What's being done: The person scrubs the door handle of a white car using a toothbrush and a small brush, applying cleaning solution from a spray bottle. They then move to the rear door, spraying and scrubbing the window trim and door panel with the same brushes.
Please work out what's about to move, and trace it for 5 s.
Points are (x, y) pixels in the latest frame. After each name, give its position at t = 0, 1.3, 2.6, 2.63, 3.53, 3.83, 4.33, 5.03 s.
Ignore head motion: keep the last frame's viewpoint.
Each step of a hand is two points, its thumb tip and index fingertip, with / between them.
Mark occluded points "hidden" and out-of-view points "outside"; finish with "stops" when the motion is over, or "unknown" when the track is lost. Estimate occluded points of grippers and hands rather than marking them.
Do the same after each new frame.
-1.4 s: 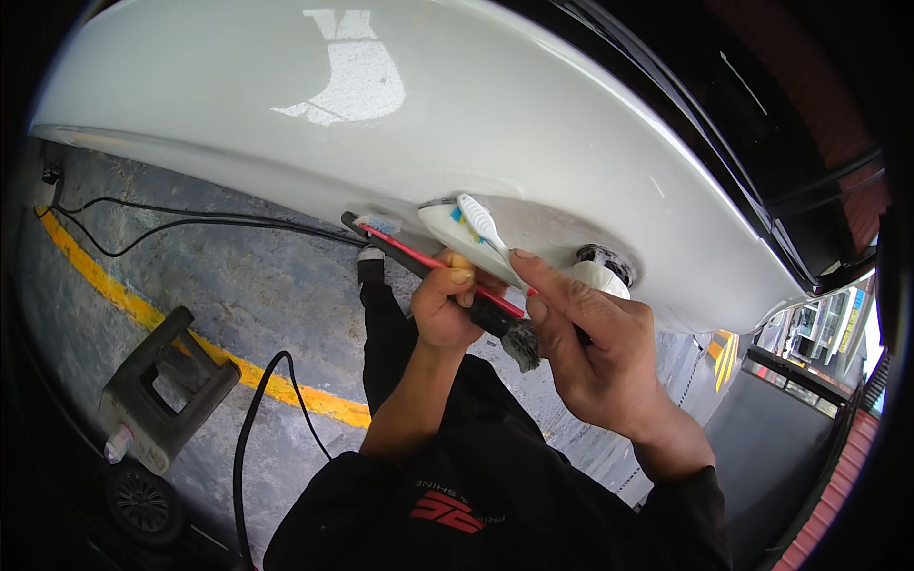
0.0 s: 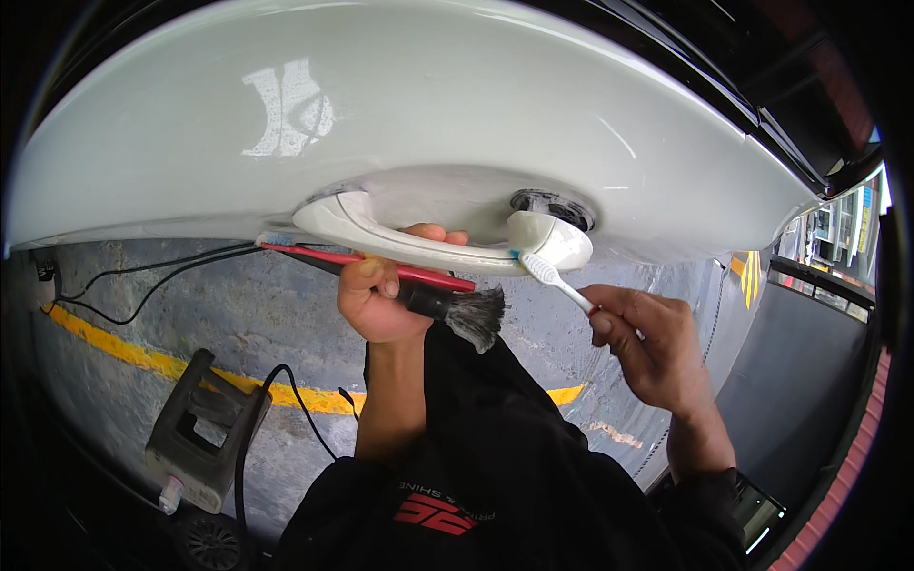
white and red toothbrush: (578, 298) (613, 231) (608, 249) (596, 257) (589, 266) (570, 268) (463, 247) (620, 307)
left hand: (359, 271)/(382, 300) (351, 270)/(376, 304) (360, 270)/(384, 300) (360, 271)/(384, 300) (367, 269)/(386, 299) (377, 270)/(396, 296) (392, 263)/(405, 288) (349, 267)/(371, 299)
right hand: (595, 320)/(586, 294) (627, 245)/(642, 243) (624, 252)/(639, 245) (617, 258)/(632, 249) (600, 270)/(618, 258) (582, 278)/(601, 268) (510, 267)/(530, 265) (633, 336)/(639, 317)

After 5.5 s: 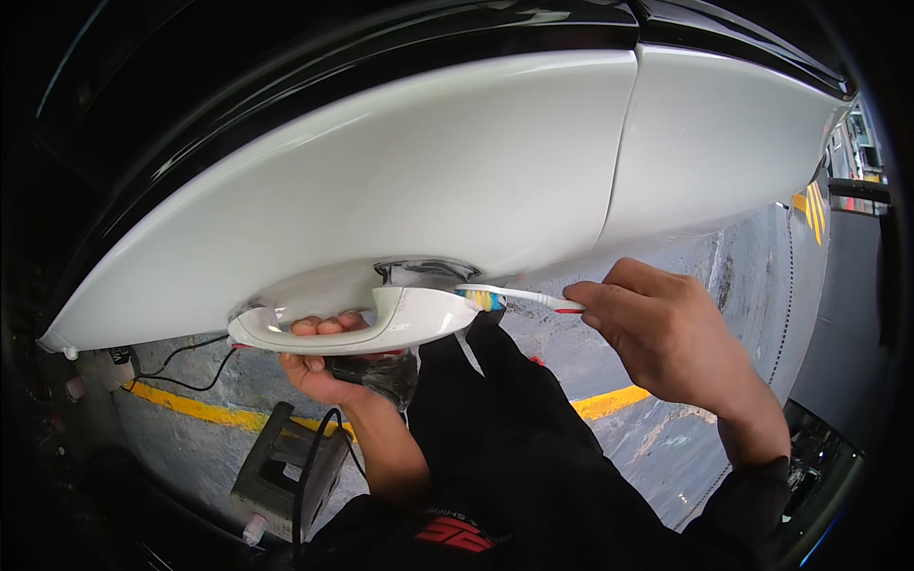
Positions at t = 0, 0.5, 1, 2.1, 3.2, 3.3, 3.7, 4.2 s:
white and red toothbrush: (540, 298) (487, 301) (569, 300) (535, 297) (532, 299) (542, 300) (530, 304) (513, 318)
black detailing brush and red toothbrush bunch: (360, 367) (356, 386) (343, 413) (329, 403) (306, 410) (305, 412) (310, 405) (320, 403)
white car door handle: (357, 335) (322, 351) (290, 378) (269, 375) (244, 384) (243, 385) (246, 375) (257, 369)
left hand: (283, 348)/(304, 355) (266, 349)/(270, 343) (240, 364)/(245, 364) (225, 363)/(236, 358) (216, 373)/(219, 359) (215, 372)/(219, 358) (214, 370)/(222, 335) (227, 361)/(239, 345)
right hand: (593, 324)/(581, 296) (577, 327)/(544, 292) (609, 334)/(599, 303) (569, 315)/(550, 319) (561, 302)/(537, 313) (576, 299)/(543, 315) (574, 276)/(510, 309) (560, 329)/(509, 322)

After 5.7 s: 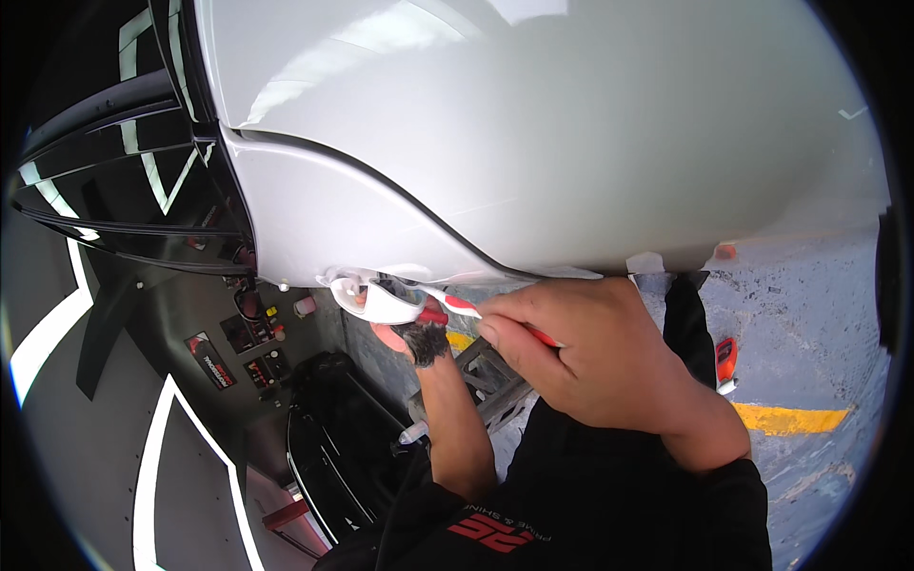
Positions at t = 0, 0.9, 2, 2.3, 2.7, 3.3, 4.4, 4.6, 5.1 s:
white and red toothbrush: (468, 308) (470, 311) (503, 290) (490, 280) (476, 264) (564, 278) (425, 246) (397, 255) (383, 244)
black detailing brush and red toothbrush bunch: (420, 335) (423, 325) (411, 309) (412, 308) (411, 305) (422, 302) stops
white car door handle: (374, 305) (381, 298) (382, 300) (389, 294) (382, 298) (381, 301) stops
left hand: (372, 305)/(360, 297) (373, 296)/(364, 289) (372, 297)/(376, 284) (373, 291)/(375, 278) (375, 290)/(378, 282) (384, 291)/(401, 307) (402, 284)/(420, 301) stops
right hand: (499, 336)/(487, 318) (522, 342)/(506, 314) (542, 316)/(530, 304) (532, 302)/(521, 282) (504, 292)/(507, 259) (578, 342)/(593, 326) (412, 291)/(435, 291) (375, 268)/(383, 258) (358, 280)/(367, 274)

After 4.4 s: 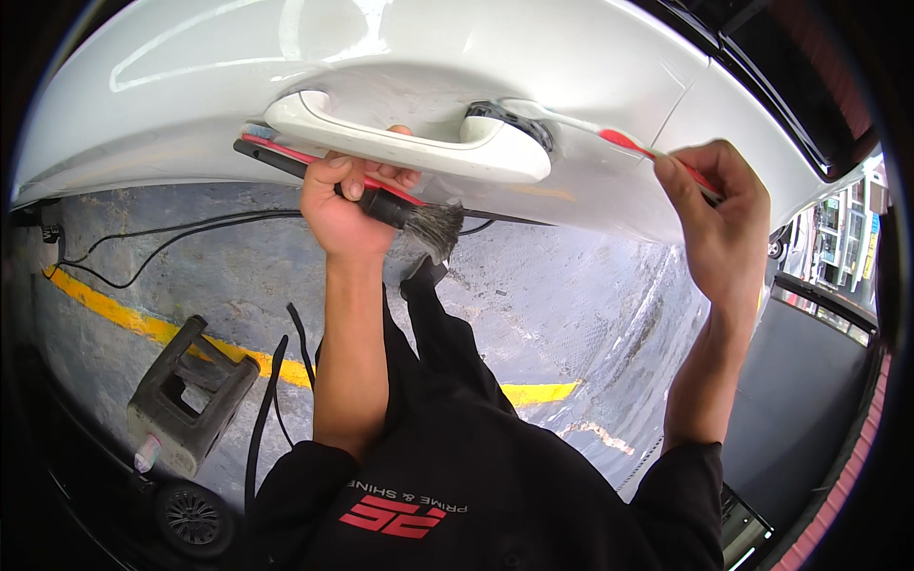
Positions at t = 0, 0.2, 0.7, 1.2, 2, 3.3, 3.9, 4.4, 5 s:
white and red toothbrush: (614, 138) (550, 119) (612, 117) (608, 177) (583, 212) (503, 277) (305, 311) (247, 311) (229, 295)
black detailing brush and red toothbrush bunch: (357, 188) (364, 187) (365, 188) (356, 189) (360, 187) (352, 191) (268, 317) (203, 334) (181, 324)
white car door handle: (407, 148) (409, 147) (413, 145) (411, 147) (412, 146) (416, 134) (405, 133) (429, 168) (441, 140)
left hand: (337, 157)/(343, 192) (344, 158)/(348, 191) (341, 161)/(347, 190) (333, 162)/(340, 194) (339, 160)/(346, 194) (339, 167)/(343, 194) (272, 291)/(275, 319) (198, 304)/(215, 330) (179, 302)/(205, 326)
right hand: (660, 166)/(669, 173) (613, 128)/(632, 131) (659, 140)/(676, 147) (633, 211)/(644, 226) (594, 244)/(609, 246) (505, 316)/(512, 309) (406, 200)/(406, 169) (380, 183)/(398, 155) (393, 140)/(417, 130)

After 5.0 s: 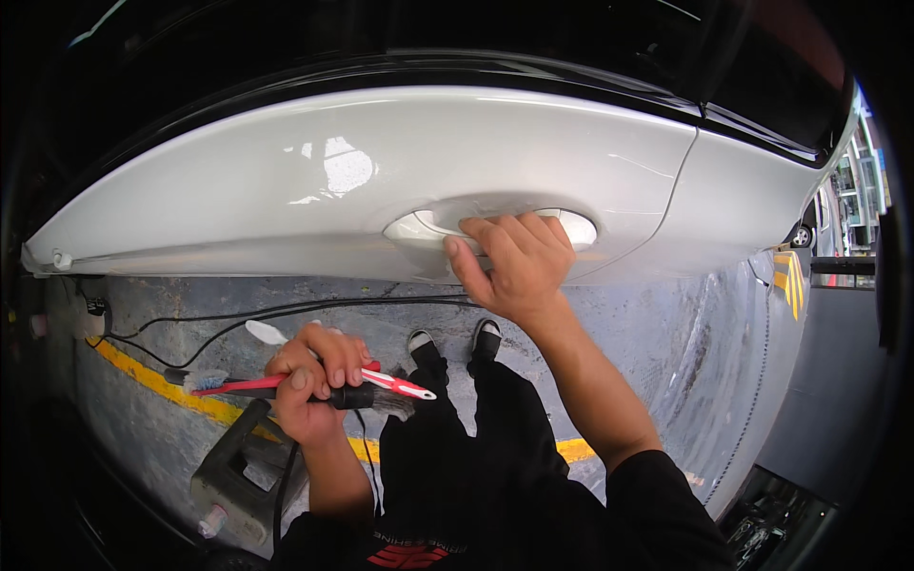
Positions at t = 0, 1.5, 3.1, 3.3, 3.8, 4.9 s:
white and red toothbrush: (343, 365) (351, 353) (533, 378) (532, 386) (482, 395) (498, 383)
black detailing brush and red toothbrush bunch: (300, 390) (356, 398) (525, 465) (531, 437) (515, 395) (538, 378)
left hand: (302, 371)/(318, 392) (361, 379)/(385, 386) (512, 456)/(515, 451) (522, 432)/(522, 429) (513, 392)/(506, 390) (544, 406)/(517, 411)
right hand: (454, 237)/(472, 228) (431, 319)/(435, 278) (535, 385)/(540, 379) (536, 397)/(538, 388) (491, 400)/(492, 398) (497, 379)/(512, 381)

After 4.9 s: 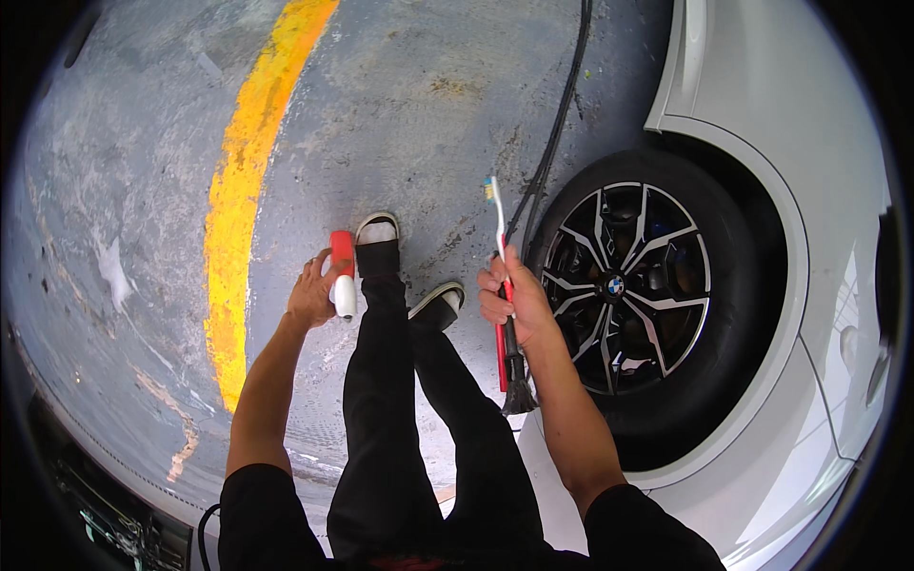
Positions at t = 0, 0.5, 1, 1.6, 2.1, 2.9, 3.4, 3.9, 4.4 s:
white and red toothbrush: (501, 246) (514, 293) (608, 482) (499, 543) (574, 525) (512, 540) (509, 537) (534, 565) outside
black detailing brush and red toothbrush bunch: (508, 335) (511, 418) (541, 555) outside outside outside outside outside outside
orange spray bottle with white head: (343, 271) (397, 271) hidden hidden hidden hidden hidden hidden hidden
left hand: (338, 310)/(340, 259) (395, 294)/(392, 261) unknown
right hand: (513, 246)/(501, 276) (521, 302)/(497, 340) (613, 488)/(571, 507) (494, 551)/(477, 554) (561, 541)/(549, 542) (500, 552)/(491, 549) (498, 547)/(490, 545) outside outside

